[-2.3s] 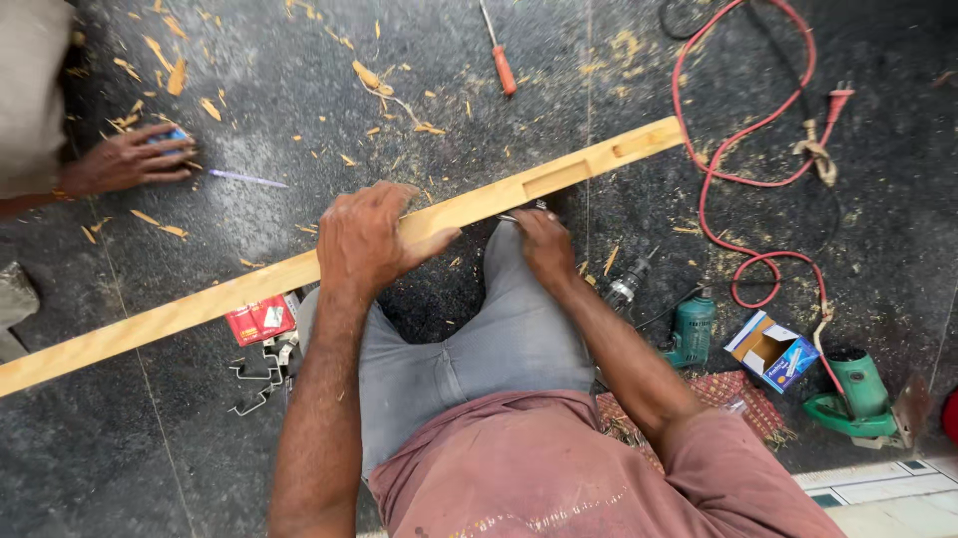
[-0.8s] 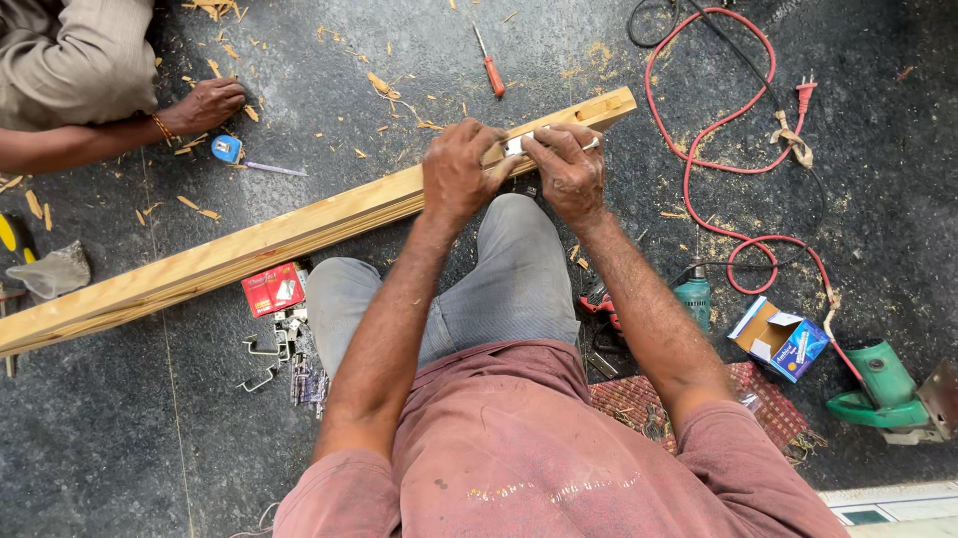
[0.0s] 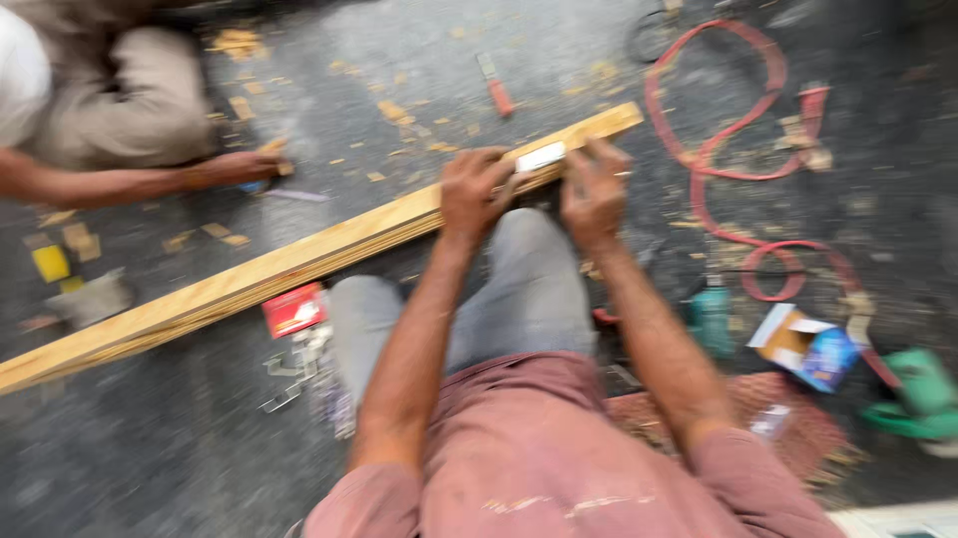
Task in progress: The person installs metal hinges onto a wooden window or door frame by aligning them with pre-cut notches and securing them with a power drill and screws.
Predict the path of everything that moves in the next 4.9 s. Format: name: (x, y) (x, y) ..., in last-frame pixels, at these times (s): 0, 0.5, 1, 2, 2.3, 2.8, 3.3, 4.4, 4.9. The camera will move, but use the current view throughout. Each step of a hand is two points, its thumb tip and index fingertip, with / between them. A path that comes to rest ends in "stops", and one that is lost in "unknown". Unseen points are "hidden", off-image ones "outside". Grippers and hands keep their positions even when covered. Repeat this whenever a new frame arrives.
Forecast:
wooden window frame: (307, 260) (300, 276) (299, 278) (315, 274) (313, 272) (355, 278) (348, 267) (323, 271) (348, 264)
steel butt hinge: (539, 157) (549, 158) (536, 169) (543, 172) (532, 162) (521, 161) (516, 150) (553, 184) (574, 193)
left hand: (529, 178)/(515, 166) (531, 185)/(520, 165) (521, 184)/(517, 146) (517, 180)/(524, 155) (507, 158)/(514, 151) (506, 173)/(508, 157) (512, 159)/(510, 142) (519, 166)/(521, 149) (524, 169)/(529, 158)
right hand: (574, 174)/(572, 153) (579, 170)/(580, 155) (548, 168)/(542, 161) (556, 171)/(550, 161) (548, 171)/(534, 162) (531, 182)/(542, 150) (521, 175)/(522, 137) (560, 187)/(558, 177) (579, 197)/(584, 190)

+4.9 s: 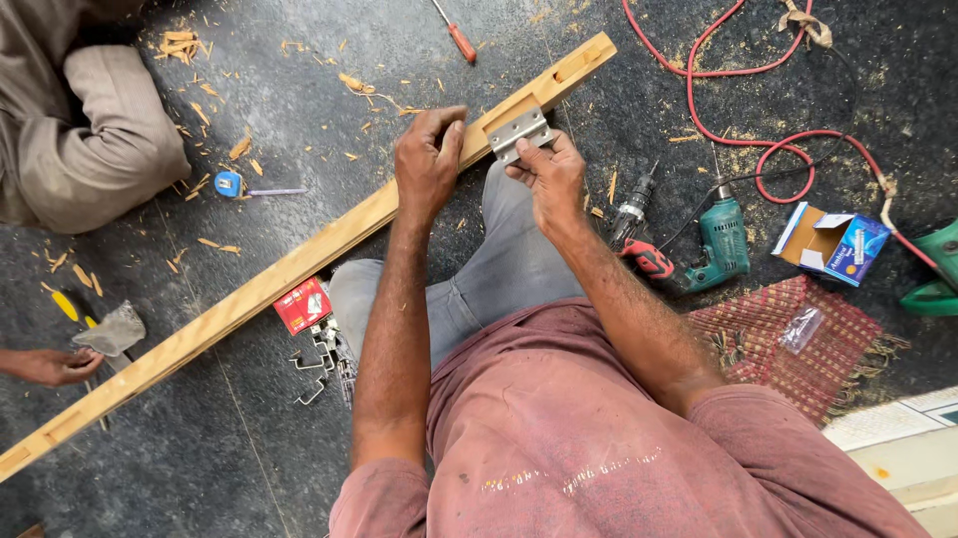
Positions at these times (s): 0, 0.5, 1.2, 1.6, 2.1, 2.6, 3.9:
wooden window frame: (299, 265) (308, 228) (321, 232) (305, 253) (312, 253) (317, 251) (341, 249)
steel butt hinge: (521, 136) (548, 144) (509, 128) (514, 132) (515, 133) stops
left hand: (457, 123)/(460, 110) (447, 114)/(450, 99) (465, 122)/(462, 113) (503, 122)/(486, 120) (498, 123)/(488, 121) (498, 124)/(487, 122) (505, 131)/(484, 117)
right hand: (526, 140)/(531, 130) (554, 149)/(556, 139) (524, 127)/(526, 126) (524, 132)/(528, 131) (521, 134)/(522, 133) (520, 135)/(521, 134) (601, 218)/(611, 200)

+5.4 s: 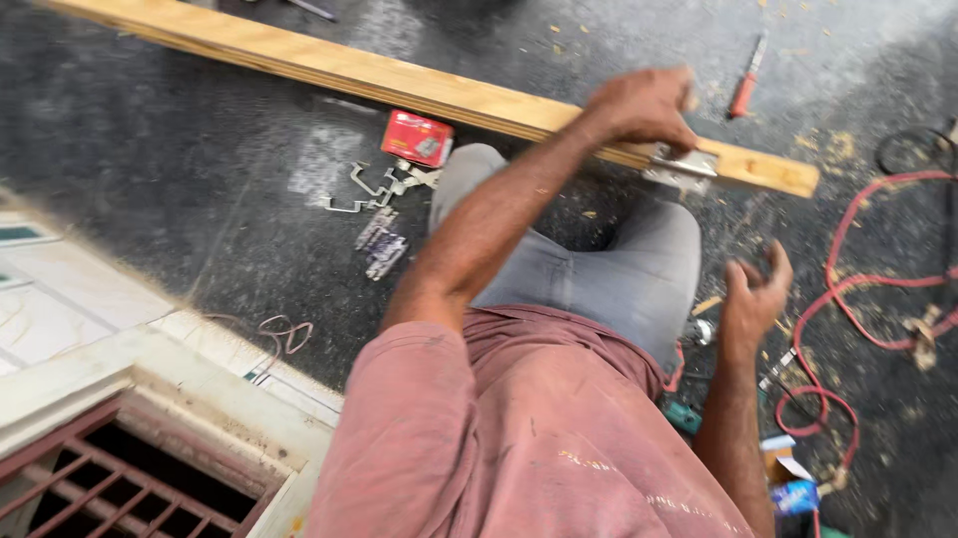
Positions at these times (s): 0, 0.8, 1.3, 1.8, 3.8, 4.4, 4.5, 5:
wooden window frame: (412, 90) (408, 98) (407, 108) (482, 109) (326, 118) (363, 88) (396, 69) (405, 54)
steel butt hinge: (681, 169) (656, 143) (666, 151) (678, 145) (658, 171) (642, 144) (639, 126) (570, 93)
clear plastic bag of screws: outside outside outside outside outside outside outside (742, 6)
left hand: (679, 145)/(673, 105) (646, 134)/(644, 96) (656, 130)/(643, 109) (684, 138)/(672, 109) unknown
right hand: (731, 266)/(775, 245) (749, 235)/(815, 214) (687, 131)/(692, 110) (703, 122)/(696, 124) (680, 158)/(681, 140) (661, 136)/(661, 114) (655, 115)/(654, 92) (594, 81)/(596, 68)

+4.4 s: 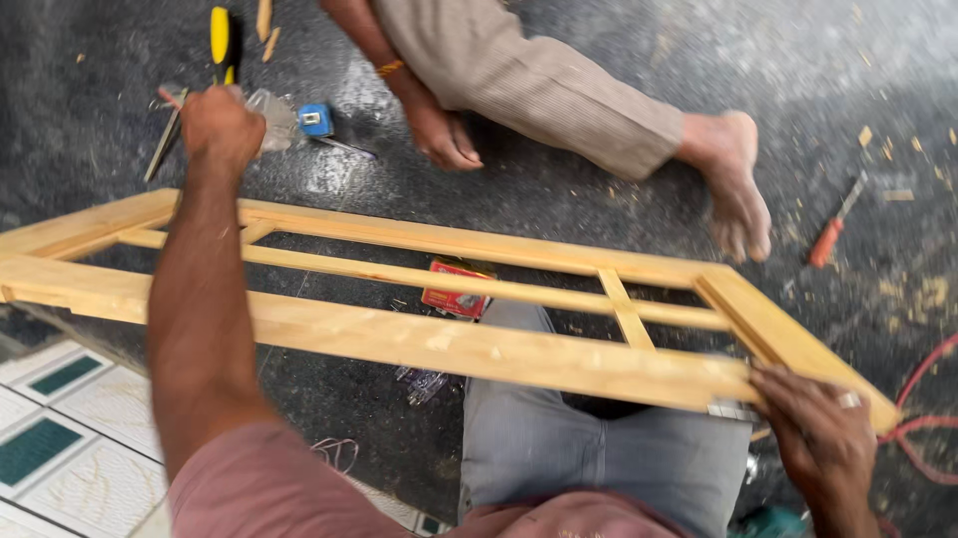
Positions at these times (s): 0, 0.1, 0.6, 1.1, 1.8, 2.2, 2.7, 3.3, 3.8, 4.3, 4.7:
wooden window frame: (397, 299) (437, 303) (459, 393) (565, 457) (469, 371) (364, 360) (385, 335) (380, 343) (385, 344) (388, 345) (394, 347)
steel butt hinge: (730, 408) (731, 401) (647, 367) (643, 401) (649, 354) (637, 348) (664, 345) stops
clear plastic bag of screws: (269, 120) (283, 124) (801, 281) (722, 377) (803, 344) stops
left hand: (250, 114)/(243, 109) (270, 125)/(263, 122) (916, 384)/(894, 387) (785, 387)/(781, 387) (851, 404)/(865, 379) (650, 343)/(632, 315) (661, 340)/(648, 313) (659, 342)/(649, 319) (662, 349)/(650, 318) (660, 350)/(648, 318) (660, 346)/(639, 312)
right hand: (756, 403)/(756, 376) (752, 391)/(751, 363) (678, 354)/(681, 341) (663, 387)/(659, 387) (683, 326)/(677, 317) (664, 323)/(658, 308) (690, 378)/(693, 363) (669, 344)/(659, 336) (669, 350)/(660, 335) (663, 346)/(655, 332) (660, 344)/(651, 332)

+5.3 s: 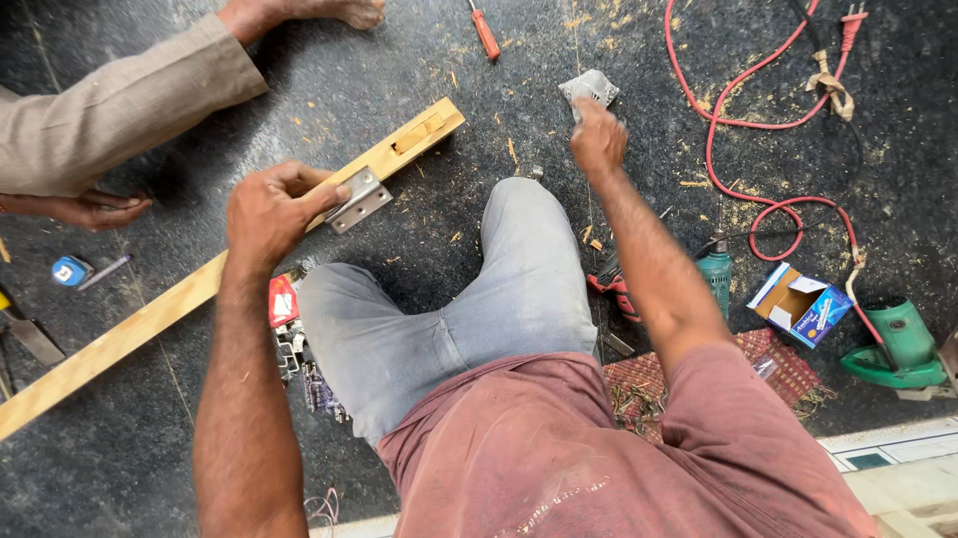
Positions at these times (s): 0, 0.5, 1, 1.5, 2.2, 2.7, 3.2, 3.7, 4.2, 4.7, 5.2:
wooden window frame: (187, 299) (195, 276) (184, 284) (179, 288) (290, 249) (302, 237) (288, 247) (288, 248) (291, 247) (198, 283) (197, 303)
steel butt hinge: (358, 200) (351, 194) (361, 194) (345, 206) (328, 208) (332, 204) (321, 210) (322, 209) (325, 204) (342, 178) (373, 179)
red and black cordless drill: (615, 281) (615, 281) (615, 281) (615, 281) (615, 281) (615, 281) (615, 281) (615, 281) (615, 281) (636, 237) (652, 235)
small metal screw: hidden hidden hidden hidden (612, 183) (644, 199) (673, 213) (673, 215) (676, 212) (690, 177) (724, 94)
left hand: (343, 192)/(330, 182) (342, 180)/(331, 168) (350, 187)/(337, 181) (329, 192)/(321, 181) (314, 198)/(304, 187) (322, 194)/(313, 182) (309, 200)/(300, 188) (310, 203)/(298, 188) (313, 193)/(303, 180) (323, 168)/(315, 164) (356, 172)/(344, 169)
right hand: (584, 123)/(574, 103) (598, 100)/(603, 106) (598, 107)/(612, 116) (613, 125)/(616, 121) (613, 187)/(616, 178) (656, 193)/(658, 188) (679, 207)/(684, 200) (680, 211)/(688, 199) (677, 222)/(686, 209) (620, 268)/(659, 229) (652, 240)/(723, 207)

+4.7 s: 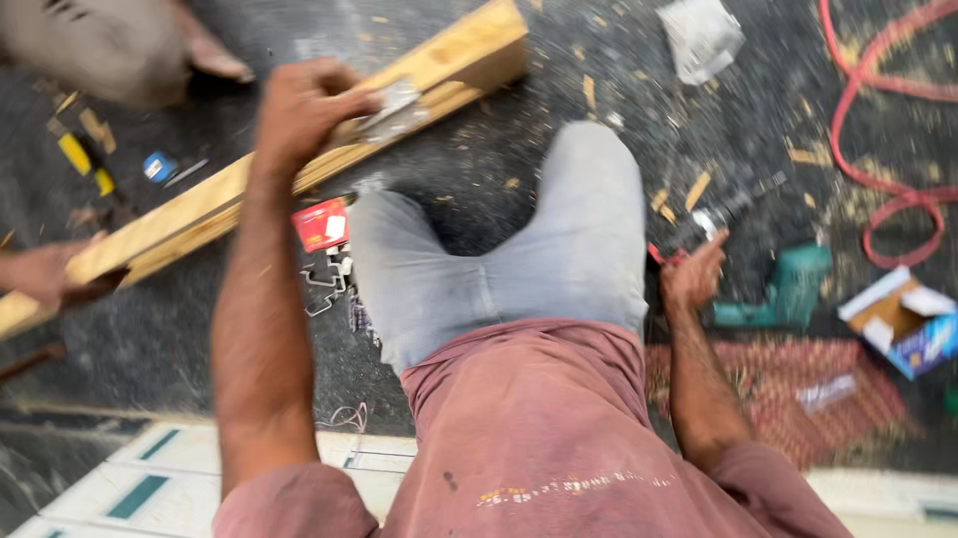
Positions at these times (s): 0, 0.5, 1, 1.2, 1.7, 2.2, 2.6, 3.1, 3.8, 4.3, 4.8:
wooden window frame: (225, 202) (223, 219) (256, 205) (259, 208) (264, 204) (267, 206) (270, 207) (273, 207) (280, 207) stops
steel butt hinge: (391, 112) (424, 119) (443, 126) (450, 127) (454, 126) (455, 129) (456, 129) (459, 129) (462, 129) (460, 127) (454, 129)
red and black cordless drill: (698, 235) (754, 246) (672, 243) (595, 224) (534, 202) (530, 200) (534, 197) (536, 197) (493, 181) (516, 94) (503, 109)
small metal screw: (778, 178) (873, 93) (566, 24) (497, 84) (452, 114) (449, 117) (453, 116) (455, 118) (432, 119) (453, 110) (454, 111)
left hand: (372, 97)/(365, 91) (408, 108)/(395, 101) (426, 114)/(419, 105) (434, 111)/(426, 101) (436, 111)/(428, 102) (437, 112)/(430, 105) (440, 114)/(431, 107) (443, 114)/(434, 108) (448, 115)/(437, 109) (442, 104)/(434, 105) (439, 100)/(427, 101)
right hand: (668, 262)/(724, 229) (720, 249)/(822, 232) (669, 288)/(690, 211) (618, 280)/(638, 181) (577, 267)/(594, 144) (572, 264)/(583, 145) (576, 267)/(587, 147) (575, 268)/(593, 146) (549, 250)/(555, 119) (604, 170)/(539, 60) (595, 185)/(544, 43)

